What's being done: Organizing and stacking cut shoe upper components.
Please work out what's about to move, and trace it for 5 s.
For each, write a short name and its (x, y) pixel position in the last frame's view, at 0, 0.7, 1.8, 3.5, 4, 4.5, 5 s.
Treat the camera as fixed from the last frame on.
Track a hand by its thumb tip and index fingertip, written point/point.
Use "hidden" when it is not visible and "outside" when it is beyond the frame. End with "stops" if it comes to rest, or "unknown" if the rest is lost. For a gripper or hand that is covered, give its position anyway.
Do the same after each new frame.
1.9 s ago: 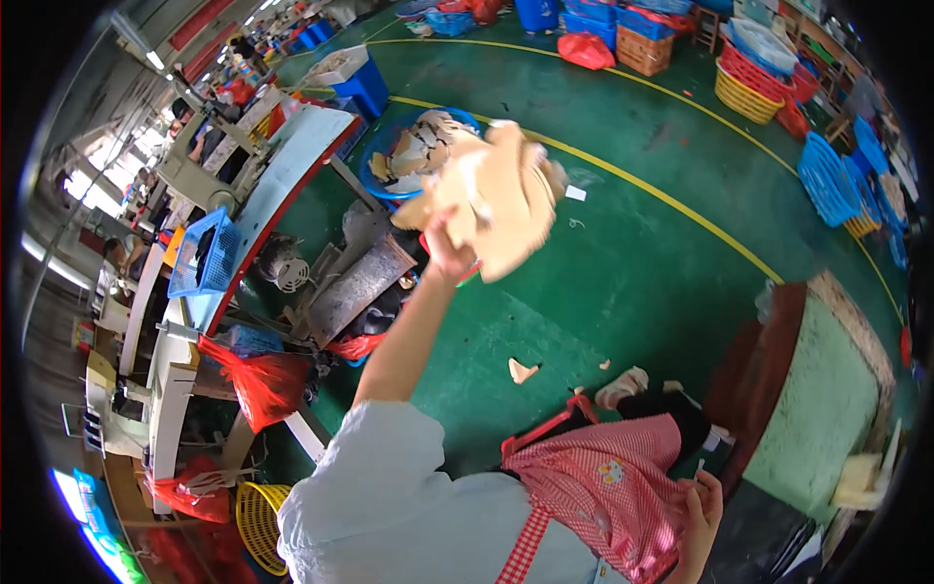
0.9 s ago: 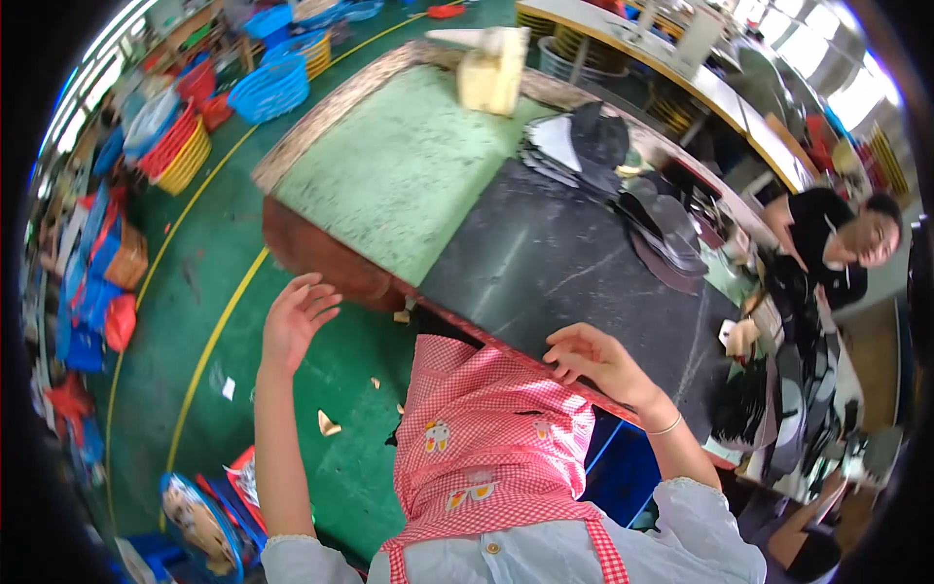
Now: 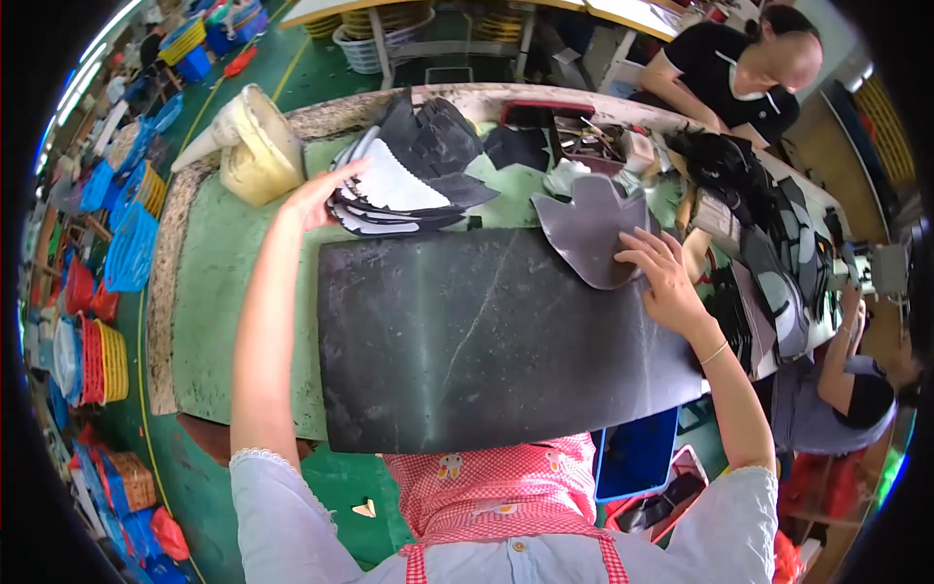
stack of black shoe uppers with white toe patches: (409, 172) (478, 161) (465, 176) stops
black shoe upper with white toe patch: (416, 158) (485, 173) (482, 358) stops
brown shoe lining piece: (591, 234) (603, 262) (559, 357) (584, 385) (583, 382) (498, 378) (535, 410)
left hand: (363, 161)/(362, 179) (453, 202)/(420, 133) (555, 394)/(553, 396) (583, 375)/(567, 374) (579, 357)/(584, 365) (462, 354)/(492, 352) (530, 411)/(518, 382)
right hand: (652, 281)/(625, 258) (614, 319)/(623, 316) (577, 399)/(564, 384) (605, 370)/(598, 346) (609, 363)/(604, 380) (634, 460)/(633, 448) (571, 390)/(568, 377)

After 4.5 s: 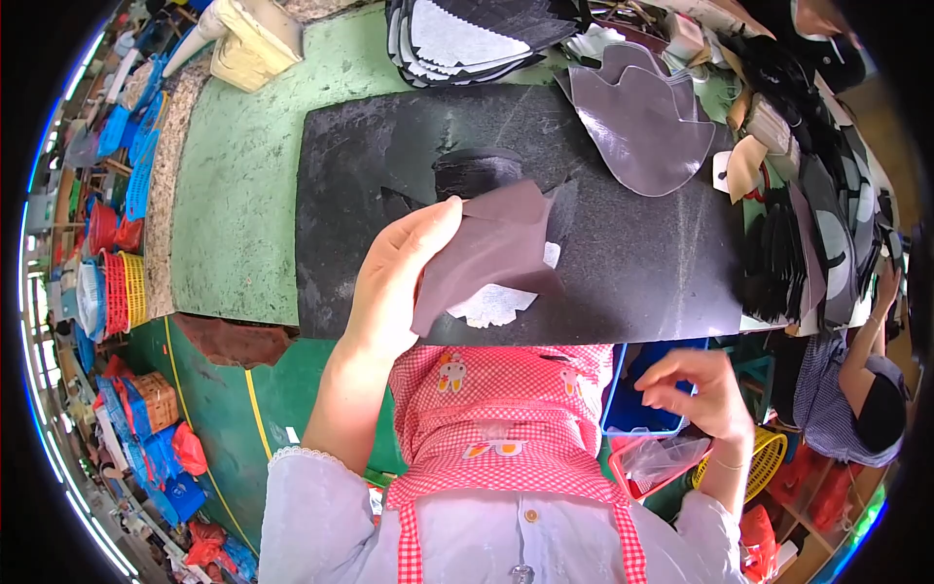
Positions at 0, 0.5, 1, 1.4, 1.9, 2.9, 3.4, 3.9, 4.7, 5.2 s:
brown shoe lining piece: (489, 251) (531, 297) (508, 273) (548, 348) (475, 263) (484, 243) (507, 239) (470, 245) (313, 176) (313, 176)
left hand: (432, 205)/(476, 209) (518, 293)/(507, 251) (518, 331)/(515, 272) (445, 315)/(513, 349) (397, 238)/(388, 243) (548, 314)/(522, 213) (491, 257)/(469, 165) (452, 190)/(432, 130) (461, 102)/(471, 70) (464, 97)/(471, 82)
right hand: (651, 393)/(653, 376) (580, 273)/(576, 251) (644, 255)/(541, 313) (624, 334)/(553, 323) (520, 220)/(543, 220) (567, 204)/(574, 189) (538, 276)/(566, 186) (498, 317)/(497, 242) (595, 209)/(605, 193) (599, 188)/(607, 179)

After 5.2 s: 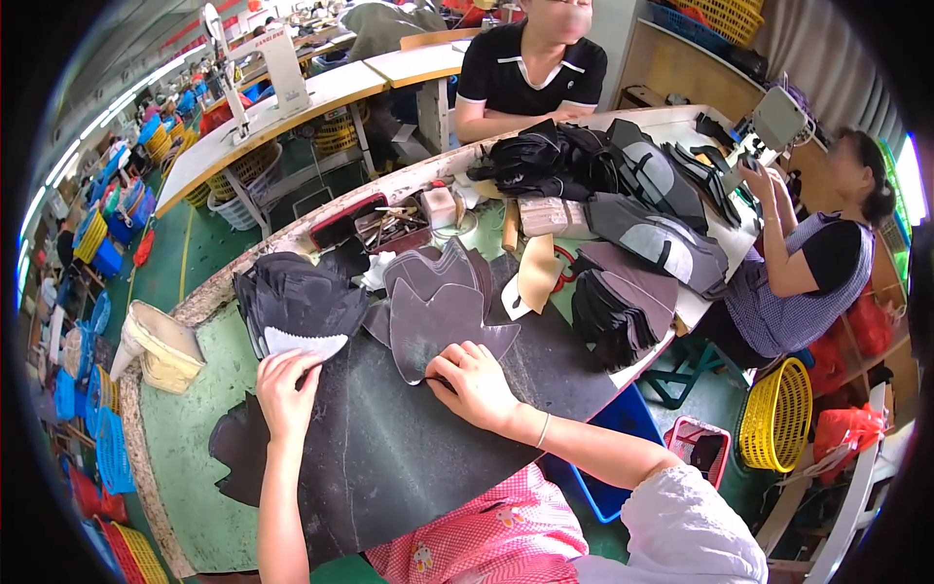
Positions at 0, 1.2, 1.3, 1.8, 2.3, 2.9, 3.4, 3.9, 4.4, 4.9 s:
black shoe upper with white toe patch: (304, 314) (367, 452) stops
brown shoe lining piece: (442, 328) (414, 357) (395, 426) (411, 429) (432, 450) (427, 463) (365, 482) (439, 496) (371, 470) (377, 463)
left hand: (318, 372)/(316, 360) (412, 476)/(414, 477) (401, 457)/(418, 467) (425, 470)/(429, 474) (436, 475)/(448, 481) (406, 451)/(421, 448) (327, 451)/(349, 458) (375, 513)/(410, 521) (334, 473)/(328, 481) (339, 466)/(330, 472)
right hand: (435, 383)/(436, 375) (441, 375)/(434, 371) (420, 441)/(411, 436) (448, 465)/(433, 458) (447, 449)/(453, 453) (434, 433)/(437, 422) (583, 471)/(560, 455) (492, 493)/(459, 443) (396, 426)/(404, 420) (398, 416)/(405, 408)

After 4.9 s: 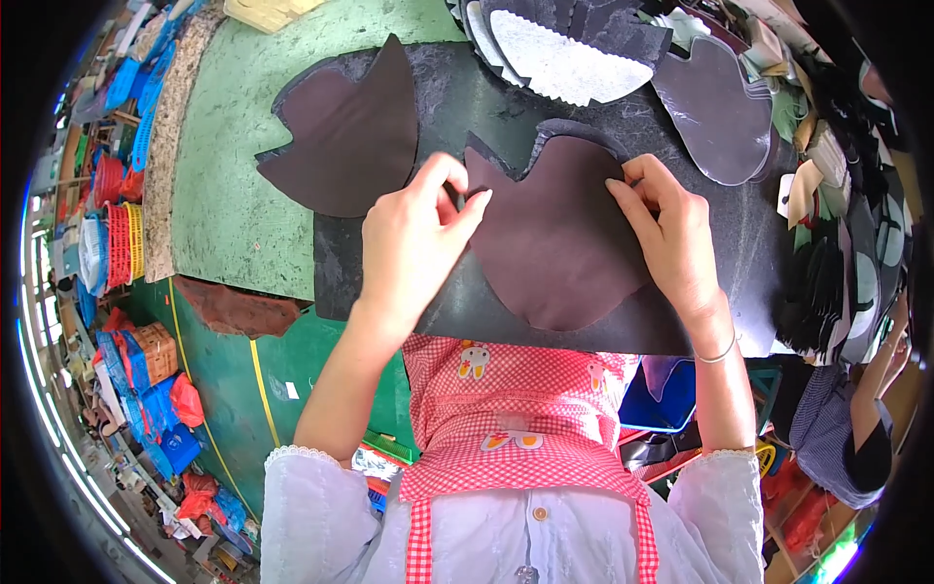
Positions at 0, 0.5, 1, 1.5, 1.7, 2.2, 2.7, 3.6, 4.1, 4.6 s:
brown shoe lining piece: (559, 234) (558, 228) (572, 223) (348, 150) (348, 144) (253, 144) stops
black shoe upper with white toe patch: hidden hidden hidden (568, 27) (568, 27) (575, 13) (583, 209) stops
brown shoe lining piece: hidden hidden hidden (723, 111) (723, 111) (711, 128) (683, 190) (680, 279) (650, 276) (623, 263)
left hand: (478, 197)/(460, 199) (590, 369)/(635, 304) (563, 219)/(539, 116) (313, 89)/(297, 76) (317, 105)/(297, 69) (562, 57)/(571, 26) (628, 280)/(612, 279) (630, 265)/(626, 277) (644, 259)/(628, 223) (532, 155)/(579, 167)
right hand: (615, 189)/(629, 186) (658, 224)/(669, 200) (597, 296)/(649, 198) (715, 203)/(727, 170) (711, 177)/(714, 168) (682, 190)/(693, 175) (653, 257)/(649, 242) (678, 269)/(666, 279) (677, 251)/(688, 239) (788, 266)/(768, 260)

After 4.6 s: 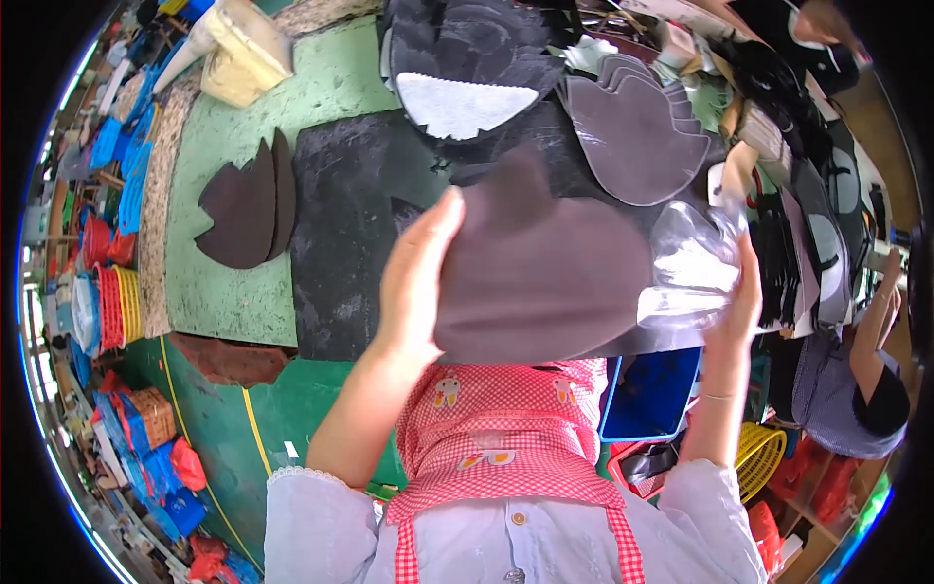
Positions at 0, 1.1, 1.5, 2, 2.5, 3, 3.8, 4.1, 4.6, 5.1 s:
brown shoe lining piece: (533, 270) (498, 305) (456, 264) (435, 353) (490, 281) (494, 263) (516, 250) (508, 267) (255, 170) (255, 170)
black shoe upper with white toe patch: hidden hidden hidden hidden hidden hidden hidden hidden (478, 78) (482, 236)
left hand: (450, 198)/(493, 201) (426, 295)/(422, 291) (344, 253)/(368, 246) (383, 303)/(407, 298) (417, 260)/(404, 265) (419, 234)/(407, 234) (508, 272)/(509, 197) (500, 232)/(468, 151) (392, 159)/(361, 88) (510, 312)/(511, 292)
right hand: (726, 246)/(706, 247) (554, 292)/(569, 289) (543, 300)/(543, 236) (588, 417)/(565, 344) (536, 251)/(551, 236) (520, 218)/(541, 209) (527, 328)/(535, 246) (499, 398)/(484, 309) (650, 197)/(652, 179) (650, 181)/(649, 170)

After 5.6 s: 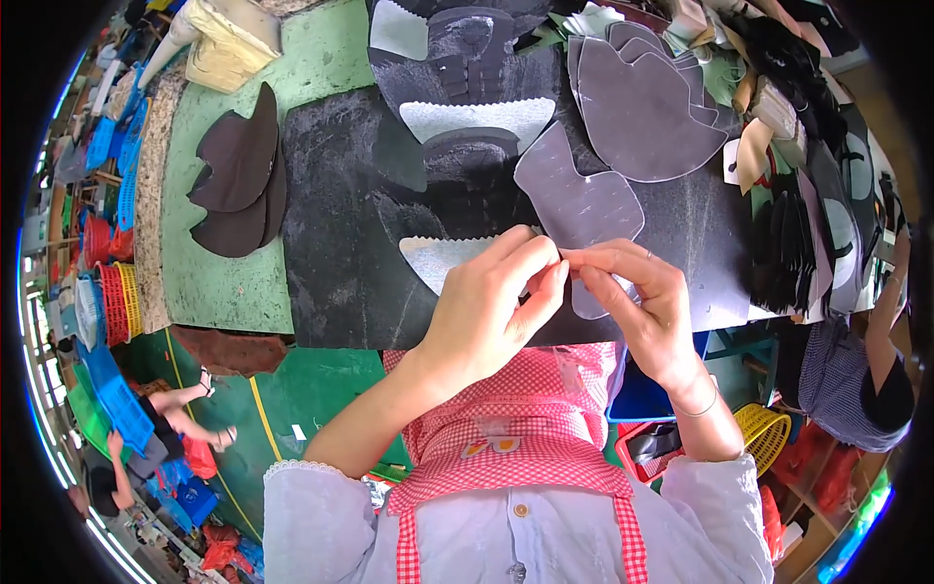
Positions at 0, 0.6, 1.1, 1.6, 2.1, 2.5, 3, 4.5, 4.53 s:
brown shoe lining piece: (581, 207) (590, 215) (596, 233) (597, 281) (591, 243) (622, 258) (453, 231) (472, 226) (457, 217)
left hand: (556, 271)/(542, 274) (563, 282)/(554, 283) (553, 264)/(552, 297) (574, 289)/(570, 248) (514, 196)/(532, 194) (579, 220)/(583, 233) (437, 192)/(448, 226) (472, 246)/(448, 211) (505, 258)/(480, 203)
right hand: (584, 279)/(569, 255) (587, 278)/(577, 261) (597, 275)/(588, 268) (632, 224)/(635, 240) (585, 305)/(617, 177) (597, 230)/(610, 232) (639, 408)/(617, 390) (513, 181)/(523, 165) (511, 182)/(520, 165)

